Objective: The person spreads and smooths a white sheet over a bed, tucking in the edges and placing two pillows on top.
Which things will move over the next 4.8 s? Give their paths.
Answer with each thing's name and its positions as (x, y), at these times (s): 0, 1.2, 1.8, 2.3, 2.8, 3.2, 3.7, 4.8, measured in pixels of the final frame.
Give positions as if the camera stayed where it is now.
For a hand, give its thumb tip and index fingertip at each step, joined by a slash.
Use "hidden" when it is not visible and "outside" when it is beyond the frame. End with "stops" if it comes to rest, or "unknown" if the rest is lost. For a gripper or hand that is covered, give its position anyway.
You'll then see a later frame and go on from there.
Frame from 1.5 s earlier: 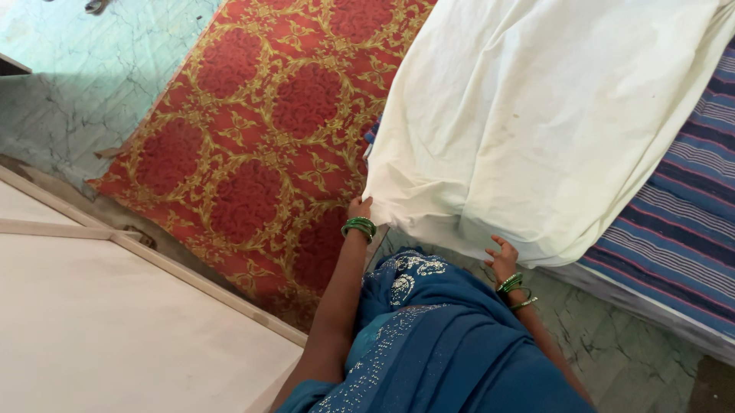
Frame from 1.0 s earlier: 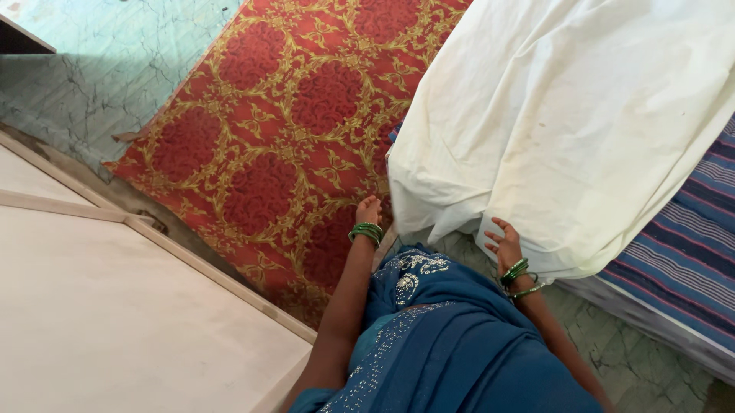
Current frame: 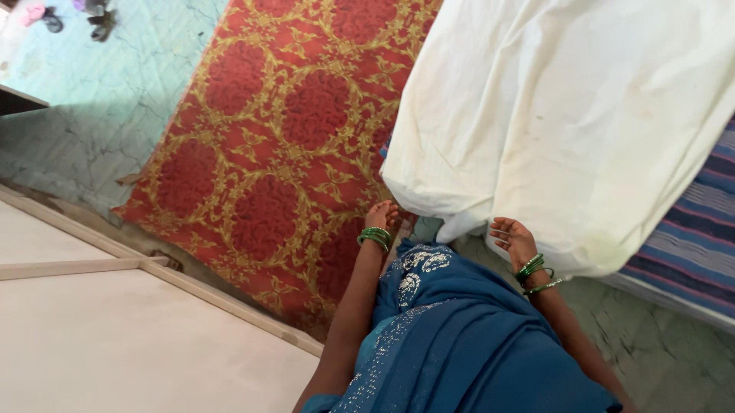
white bed sheet: (554, 126) (554, 126) (554, 126) (554, 126) (549, 138) (548, 148) (554, 139) (517, 117)
left hand: (387, 197)/(392, 195) (391, 137)/(393, 141) (399, 168)/(397, 167) (406, 160)/(401, 164) (400, 162)/(395, 153) (413, 155)/(410, 152) (421, 144)/(437, 151) (357, 132)/(339, 129)
right hand: (504, 232)/(496, 220) (464, 183)/(455, 175) (450, 213)/(439, 210) (438, 228)/(423, 207) (418, 224)/(408, 208) (438, 233)/(423, 214) (431, 224)/(417, 204) (432, 220)/(420, 199)

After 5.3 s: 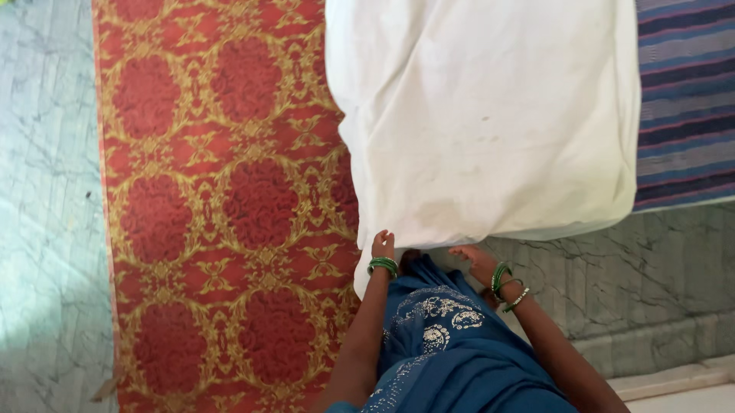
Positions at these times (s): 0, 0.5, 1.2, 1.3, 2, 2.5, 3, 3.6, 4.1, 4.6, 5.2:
white bed sheet: (485, 120) (485, 120) (485, 120) (485, 120) (485, 120) (485, 120) (485, 120) (485, 120) (484, 106) (561, 85) (617, 81)
left hand: (393, 227)/(386, 225) (467, 211)/(466, 210) (571, 215)/(568, 215) (576, 207)/(573, 207) (632, 153)/(627, 155) (621, 130)/(615, 134) (643, 145)/(636, 149) (619, 156)/(606, 140) (609, 128)/(608, 128) (704, 116)/(706, 112) outside
right hand: (474, 264)/(450, 251) (544, 273)/(522, 250) (631, 277)/(613, 252) (637, 274)/(617, 247) (684, 221)/(662, 197) (680, 178)/(659, 162) (720, 181)/(698, 159) outside outside (716, 131)/(705, 114) (704, 103)/(687, 99)

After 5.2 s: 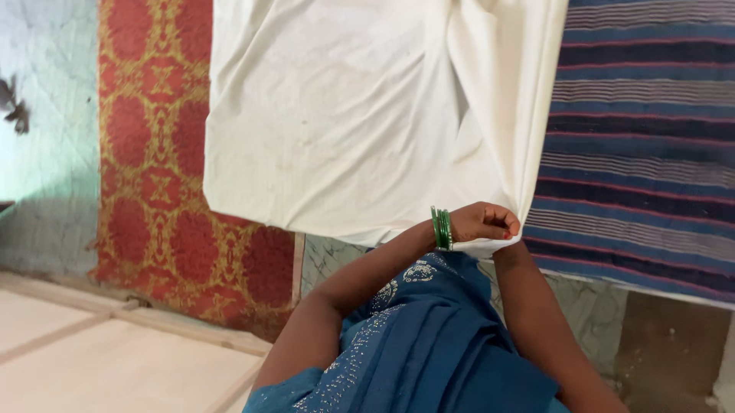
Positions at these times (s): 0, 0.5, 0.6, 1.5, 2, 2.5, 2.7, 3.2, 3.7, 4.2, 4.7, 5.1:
white bed sheet: (379, 120) (371, 128) (375, 128) (354, 191) (344, 190) (382, 162) (402, 162) (445, 164) (577, 169) outside outside (543, 330)
left hand: (509, 240)/(514, 238) (501, 224)/(507, 219) (501, 220)/(506, 215) (486, 265)/(491, 253) (494, 238)/(500, 236) (552, 268)/(555, 254) (601, 318)/(594, 294) (624, 339)/(609, 325) (628, 283)/(606, 278) (637, 292)/(635, 271) (636, 344)/(632, 315) outside/(702, 407)
right hand: (496, 163)/(486, 154) (559, 165)/(556, 148) (579, 174)/(567, 152) (564, 292)/(545, 279) (482, 340)/(480, 282) (556, 240)/(551, 218) (563, 215)/(556, 195) (680, 146)/(665, 124) outside outside outside outside

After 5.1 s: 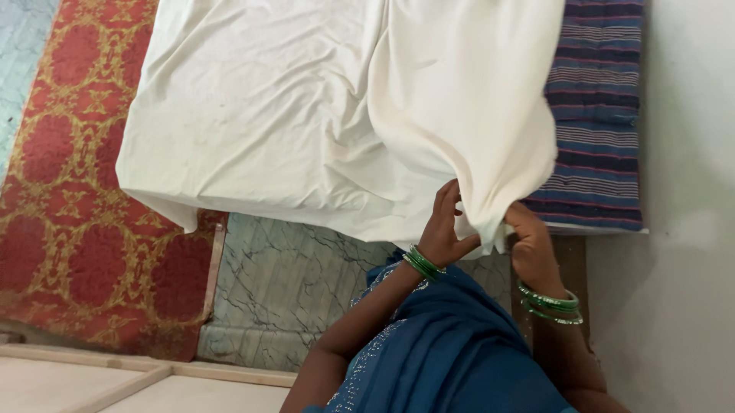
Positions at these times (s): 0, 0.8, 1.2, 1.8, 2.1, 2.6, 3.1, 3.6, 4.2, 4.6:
white bed sheet: (345, 115) (356, 105) (389, 120) (453, 122) (493, 118) (503, 145) (506, 155) (552, 156) (579, 162) (531, 149)
left hand: (482, 237)/(460, 178) (526, 212)/(540, 193) (608, 239)/(631, 219) (638, 244)/(661, 223) (628, 243)/(659, 223) (608, 269)/(631, 253) (587, 269)/(606, 249) (658, 261)/(664, 226) (730, 258)/outside (713, 260)/(724, 224)
right hand: (523, 241)/(485, 215) (566, 195)/(551, 198) (568, 177)/(556, 174) (722, 118)/(691, 102) outside outside outside outside outside outside

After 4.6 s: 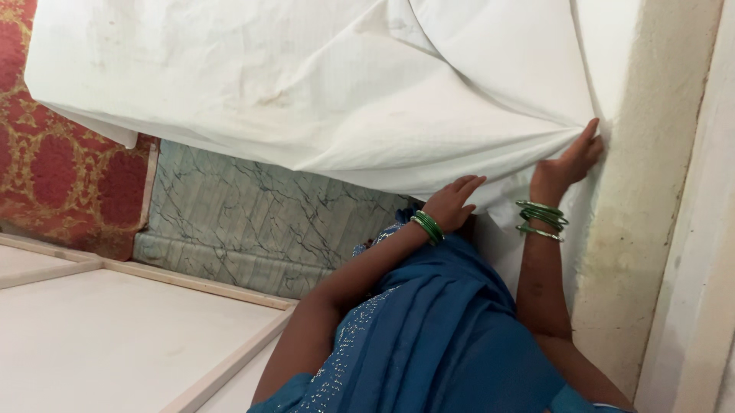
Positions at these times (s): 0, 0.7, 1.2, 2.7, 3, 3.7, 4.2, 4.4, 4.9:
white bed sheet: (339, 86) (317, 104) (307, 100) (286, 30) (285, 18) (285, 18) (363, 47) (368, 34) outside
left hand: (473, 208)/(484, 175) (443, 213)/(446, 188) (431, 206)/(433, 184) (389, 160)/(391, 150) (380, 138)/(381, 133) (399, 65)/(357, 42) (411, 63)/(361, 48) (408, 69)/(359, 53) (411, 66)/(360, 56)
right hand: (552, 157)/(597, 122) (515, 173)/(541, 151) (495, 174)/(505, 151) (466, 161)/(460, 147) (454, 166)/(449, 150) (459, 132)/(448, 112) (466, 59)/(471, 52) (493, 71)/(493, 56) (523, 34)/(565, 14)

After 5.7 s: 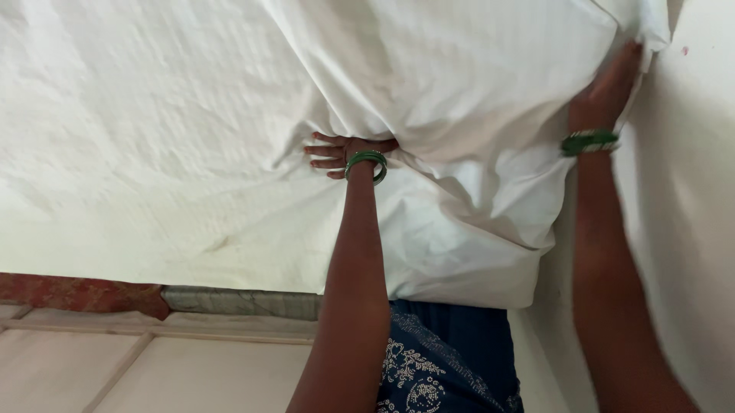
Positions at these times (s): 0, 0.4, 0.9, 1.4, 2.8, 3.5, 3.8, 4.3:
white bed sheet: (322, 143) (323, 144) (323, 152) (332, 175) (316, 208) (312, 209) (292, 192) (292, 192)
left hand: (398, 136)/(316, 141) (396, 134)/(312, 138) (392, 131)/(307, 135) (399, 130)/(312, 131) (319, 267)/(312, 267) (301, 262)/(279, 257) (295, 257)/(272, 251) (263, 239)/(218, 253)
right hand: (596, 68)/(635, 38) (502, 172)/(510, 140) (488, 190)/(512, 156) (472, 193)/(518, 152) (445, 274)/(439, 272) (422, 294)/(415, 288) (396, 258)/(377, 246) (378, 237)/(371, 202)

